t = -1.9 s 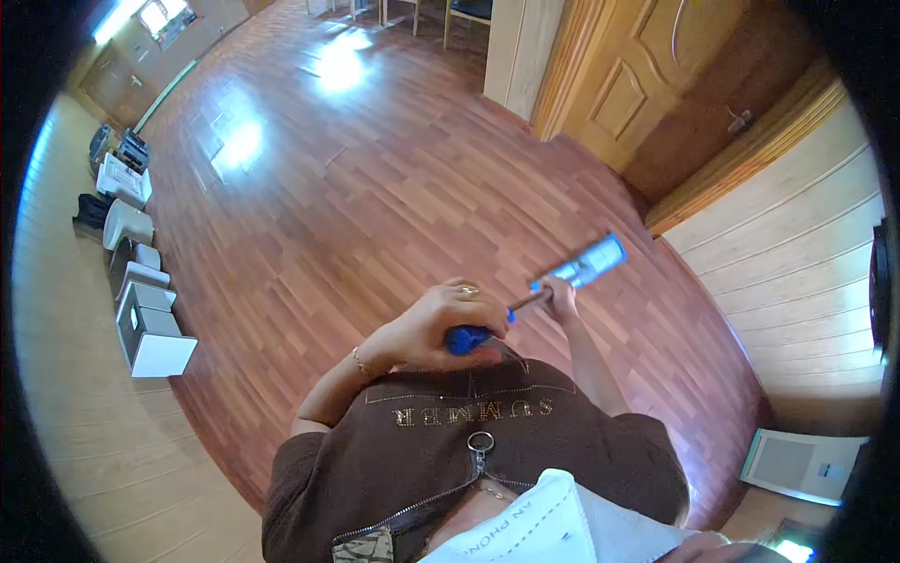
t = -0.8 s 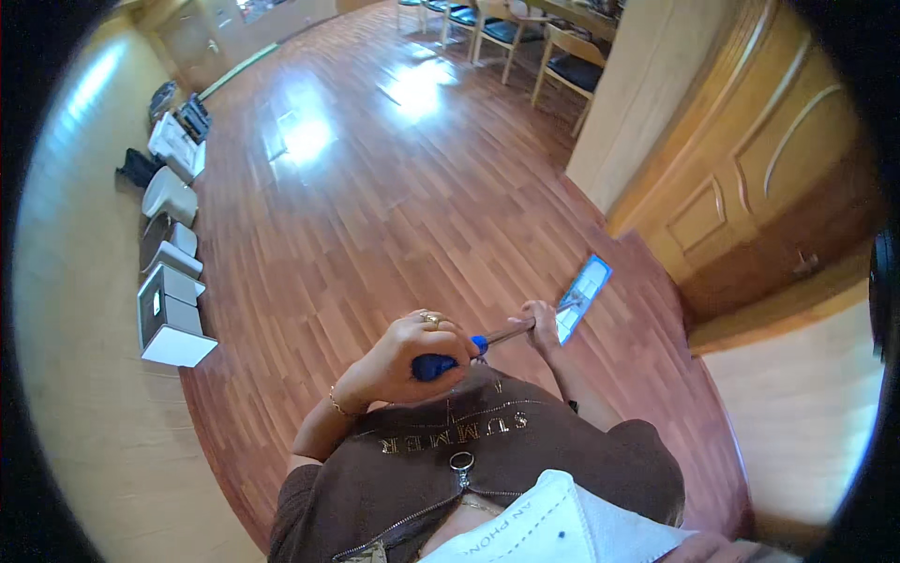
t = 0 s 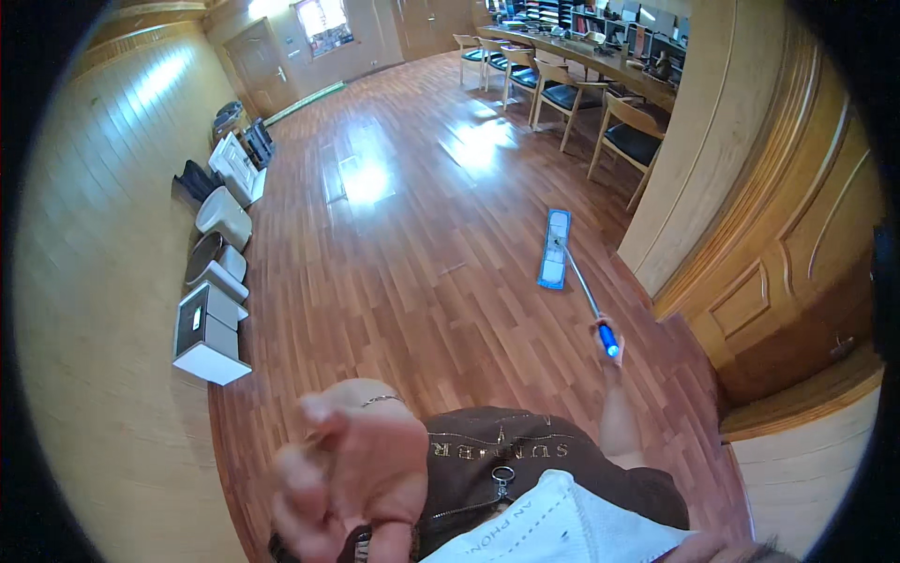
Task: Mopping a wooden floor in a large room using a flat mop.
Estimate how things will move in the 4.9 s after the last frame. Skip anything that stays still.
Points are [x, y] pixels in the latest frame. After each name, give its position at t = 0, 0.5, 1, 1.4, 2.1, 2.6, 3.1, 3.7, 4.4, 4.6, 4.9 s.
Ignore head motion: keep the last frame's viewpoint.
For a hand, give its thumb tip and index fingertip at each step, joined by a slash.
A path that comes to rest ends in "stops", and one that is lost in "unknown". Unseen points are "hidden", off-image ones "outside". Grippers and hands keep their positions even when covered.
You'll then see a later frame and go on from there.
blue flat mop with metal handle: [555, 246] [538, 305] [546, 340] [495, 275] [457, 306] [466, 345] [397, 318] [356, 331] [493, 388] [500, 430] [469, 450]
left hand: outside [234, 484]/[185, 443] [238, 432]/[211, 393] [235, 496]/[185, 465] [542, 408]/[560, 361] [552, 458]/[547, 451] [484, 380]/[480, 375] [439, 388]/[429, 386] [535, 488]/[528, 478] [536, 531]/[536, 525] outside/[502, 561]
right hand: [589, 329]/[592, 325] [650, 415]/[654, 418] [731, 479]/[726, 471] [613, 380]/[613, 381] [589, 505]/[604, 487] outside [521, 477]/[529, 471] [455, 475]/[465, 472] outside outside unknown

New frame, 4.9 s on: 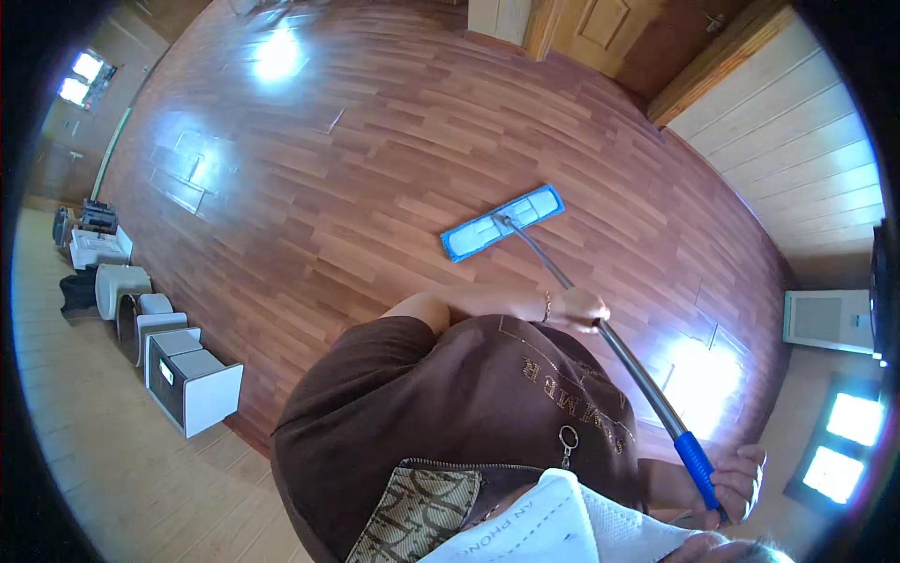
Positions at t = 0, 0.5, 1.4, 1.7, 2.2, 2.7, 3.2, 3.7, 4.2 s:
blue flat mop with metal handle: [502, 221] [400, 219] [275, 322] [279, 356] [352, 285] [476, 301] [425, 346] [329, 410] [303, 470]
left hand: [597, 329]/[591, 322] [521, 265]/[519, 264] [372, 293]/[365, 301] [373, 324]/[368, 333] [465, 302]/[452, 309] [573, 357]/[562, 353] [550, 376]/[545, 374] [453, 354]/[443, 362] [379, 391]/[377, 399]
right hand: [706, 531]/[720, 492] [690, 427]/[689, 392] [483, 379]/[473, 374] [481, 394]/[486, 387] [575, 475]/[578, 465] outside/[648, 545] outside/[679, 542] [609, 524]/[605, 487] [501, 496]/[497, 487]

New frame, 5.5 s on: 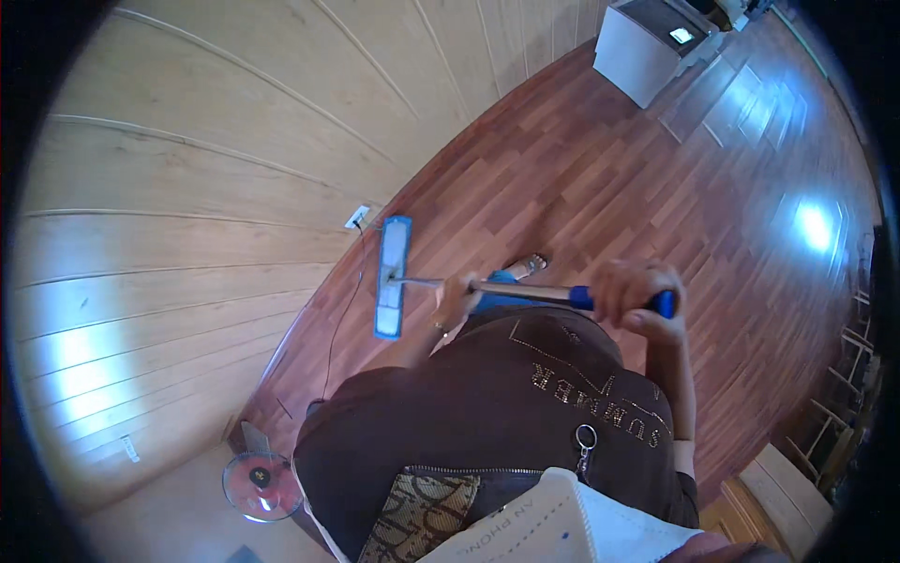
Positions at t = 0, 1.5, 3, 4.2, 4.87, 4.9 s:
blue flat mop with metal handle: [391, 277] [583, 112] [661, 202] [552, 416] [423, 401] [422, 401]
left hand: [482, 289]/[474, 288] [609, 186]/[602, 180] [431, 145]/[436, 104] [627, 186]/[649, 192] [591, 340]/[603, 344] [589, 346]/[601, 349]
right hand: [630, 327]/[633, 324] [584, 244]/[595, 251] [559, 181]/[563, 181] [569, 312]/[568, 315] [493, 349]/[485, 346] [492, 352]/[484, 349]

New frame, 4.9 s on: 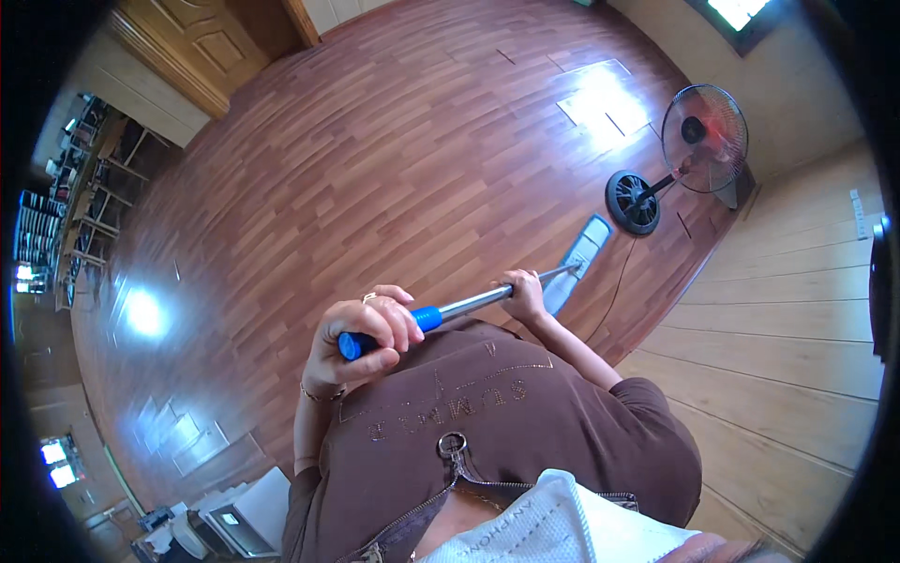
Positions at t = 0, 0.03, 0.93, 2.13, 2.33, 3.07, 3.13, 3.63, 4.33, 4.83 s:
blue flat mop with metal handle: [577, 265] [578, 265] [430, 204] [321, 237] [357, 193] [484, 133] [490, 133] [416, 121] [287, 296] [323, 394]
left hand: [400, 361]/[387, 355] [403, 356]/[389, 350] [424, 409]/[406, 414] [361, 466]/[329, 470] [365, 390]/[336, 389] [428, 259]/[421, 251] [432, 254]/[423, 247] [410, 258]/[399, 253] [417, 423]/[392, 446] [541, 459]/[480, 502]
right hand: [495, 287]/[503, 291] [496, 284]/[504, 288] [410, 277]/[423, 266] [341, 319]/[345, 311] [366, 270]/[372, 261] [463, 198]/[473, 193] [466, 197]/[475, 192] [412, 193]/[421, 184] [349, 362]/[341, 348] [401, 423]/[394, 423]

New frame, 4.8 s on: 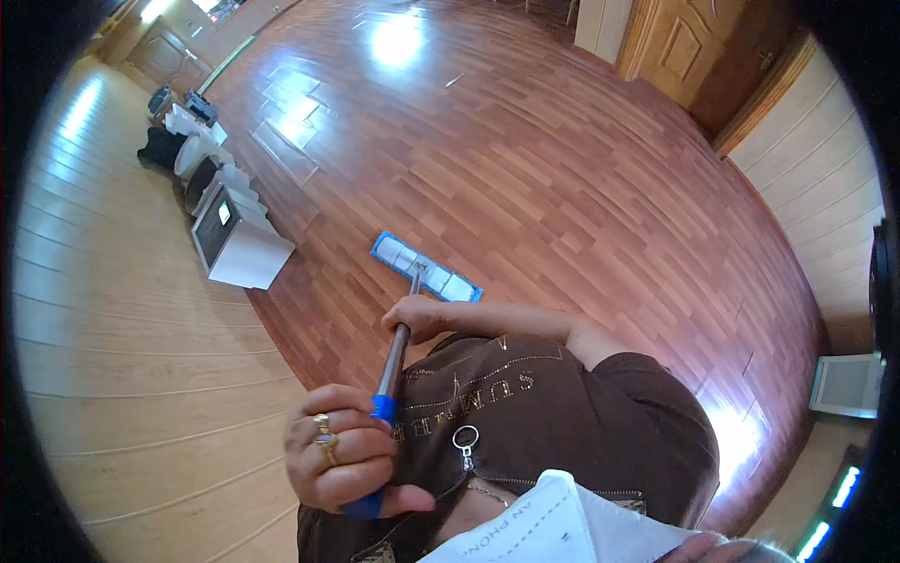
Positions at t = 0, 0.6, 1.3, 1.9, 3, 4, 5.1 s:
blue flat mop with metal handle: [423, 269] [520, 222] [571, 232] [537, 176] [360, 249] [435, 233] [538, 183]
left hand: [439, 504]/[389, 465] [443, 464]/[408, 428] [638, 327]/[641, 318] [622, 277]/[616, 270] [460, 268]/[453, 270] [515, 284]/[515, 283] [351, 318]/[331, 161]
right hand: [403, 339]/[402, 333] [455, 296]/[460, 289] [697, 422]/[720, 381] [691, 346]/[687, 347] [537, 305]/[541, 295] [645, 395]/[664, 361] [465, 251]/[466, 229]

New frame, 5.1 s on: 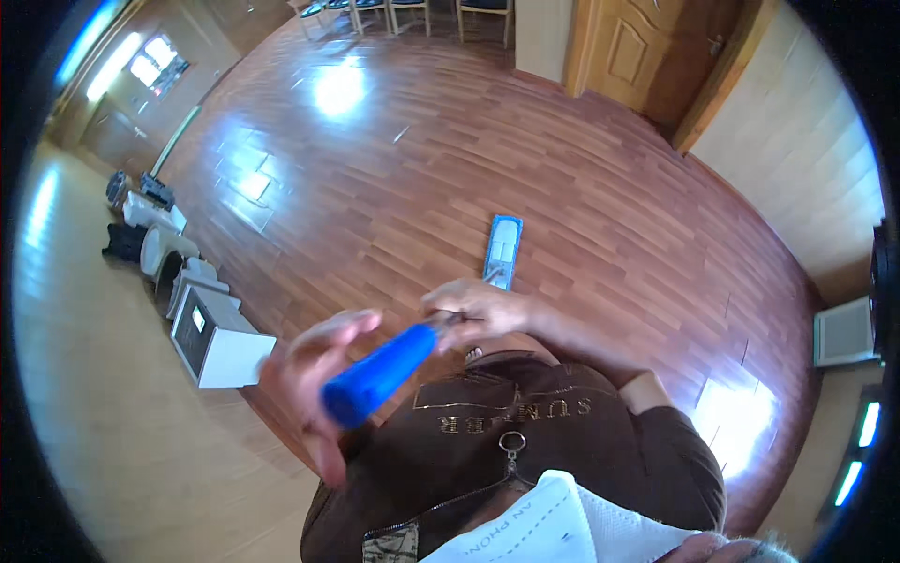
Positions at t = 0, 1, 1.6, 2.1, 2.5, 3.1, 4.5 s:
blue flat mop with metal handle: [499, 267] [629, 250] [702, 322] [696, 350] [685, 286] [547, 180] [685, 213]
left hand: [348, 483]/[273, 358] [461, 263]/[438, 235] [595, 311]/[599, 288] [606, 305]/[599, 289] [592, 293]/[589, 265] [466, 346]/[458, 283] [589, 213]/[578, 203]
right hand: [438, 361]/[434, 333] [540, 268]/[542, 265] [631, 327]/[637, 329] [629, 351]/[631, 352] [610, 304]/[621, 310] [488, 265]/[491, 256] [606, 249]/[610, 245]

